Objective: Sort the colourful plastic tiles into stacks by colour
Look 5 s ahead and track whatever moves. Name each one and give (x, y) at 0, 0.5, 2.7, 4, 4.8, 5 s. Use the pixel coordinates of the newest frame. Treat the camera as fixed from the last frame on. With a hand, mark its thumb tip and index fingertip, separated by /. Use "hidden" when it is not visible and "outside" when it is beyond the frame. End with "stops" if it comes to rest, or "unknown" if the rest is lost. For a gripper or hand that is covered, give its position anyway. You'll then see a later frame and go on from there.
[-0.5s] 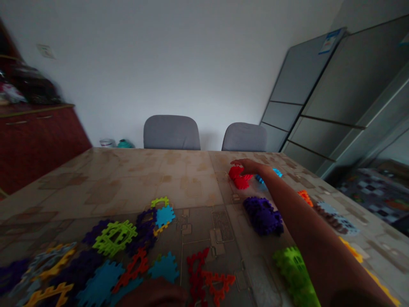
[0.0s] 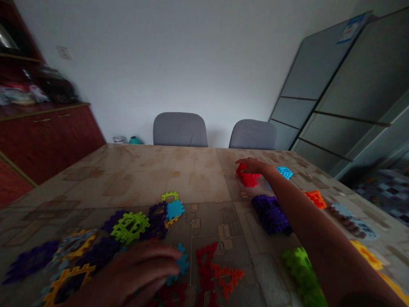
red triangle tile: (174, 295) (174, 295) (174, 295) outside hidden hidden
red triangle tile: (206, 293) (206, 293) outside outside outside (226, 291)
left hand: (162, 273)/(178, 266) (100, 253)/(114, 242) outside outside outside outside
right hand: (238, 170)/(236, 166) (228, 181)/(219, 172) outside outside outside outside

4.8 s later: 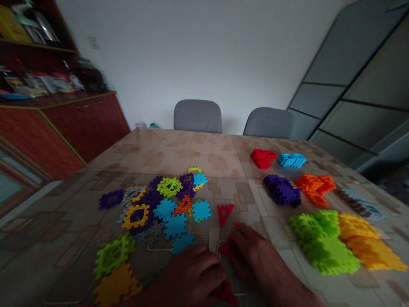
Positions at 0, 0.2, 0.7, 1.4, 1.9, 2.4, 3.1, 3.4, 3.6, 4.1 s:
red triangle tile: (224, 212) (224, 212) (224, 212) (222, 215) (225, 233) (215, 275) (221, 266) (221, 258) (223, 261) (227, 264)
red triangle tile: (225, 293) (225, 293) (210, 276) (220, 277) (220, 277) hidden hidden hidden hidden hidden
red triangle tile: (227, 248) (240, 237) hidden hidden hidden hidden hidden hidden hidden hidden
yellow triangle tile: (191, 278) (191, 278) (192, 277) (191, 276) (190, 275) (190, 276) (194, 269) (196, 266) (196, 266) hidden
left hand: (227, 294)/(224, 280) (223, 281)/(224, 268) (186, 276)/(193, 269) (210, 278)/(218, 267) (189, 267)/(200, 259) (194, 268)/(203, 264) (193, 278)/(215, 266) (193, 263)/(214, 245) (197, 264)/(219, 241) (200, 276)/(221, 251)
right hand: (239, 252)/(231, 251) (247, 247)/(239, 242) (224, 288)/(215, 279) (228, 214)/(220, 210) (232, 243)/(220, 230) (225, 292)/(213, 265) (223, 255)/(208, 241) (236, 276)/(222, 239) (234, 291)/(219, 240) (234, 284)/(224, 237)

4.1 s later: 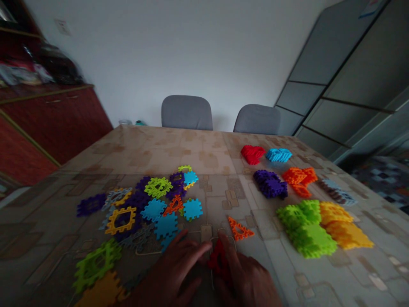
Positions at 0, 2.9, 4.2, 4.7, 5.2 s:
red triangle tile: (219, 260) hidden hidden hidden (259, 154)

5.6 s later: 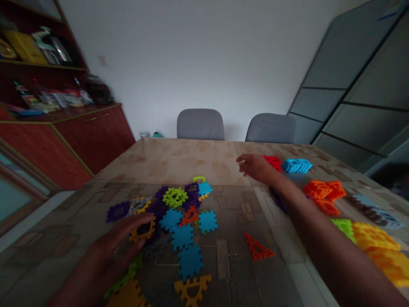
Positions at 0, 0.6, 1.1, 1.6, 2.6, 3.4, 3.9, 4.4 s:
orange triangle tile: (258, 249) (258, 249) (249, 242) (239, 234) (234, 232) stops
blue square tile: (190, 260) (190, 260) (190, 260) (190, 260) (196, 263) (233, 268) (236, 269) (235, 272)
blue square tile: (183, 237) (183, 237) (183, 237) (183, 237) (183, 234) (180, 239) (202, 253) (213, 247)
lime green cut-out tile: (175, 197) (175, 197) (179, 200) (188, 209) stops
yellow square frame tile: (143, 229) (143, 229) (143, 229) (160, 235) hidden hidden (167, 232) hidden
left hand: (144, 239)/(150, 217) (150, 242)/(160, 223) (176, 208)/(181, 194) (163, 227)/(173, 222) (173, 246)/(182, 234) (173, 249)/(184, 233) (190, 255)/(203, 241) (186, 255)/(203, 233)
right hand: (239, 166)/(237, 164) (219, 247)/(206, 235) (237, 247)/(231, 224) (208, 257)/(199, 242) (207, 266)/(202, 255) (237, 262)/(231, 260) (240, 252)/(232, 251) (244, 292)/(220, 243)

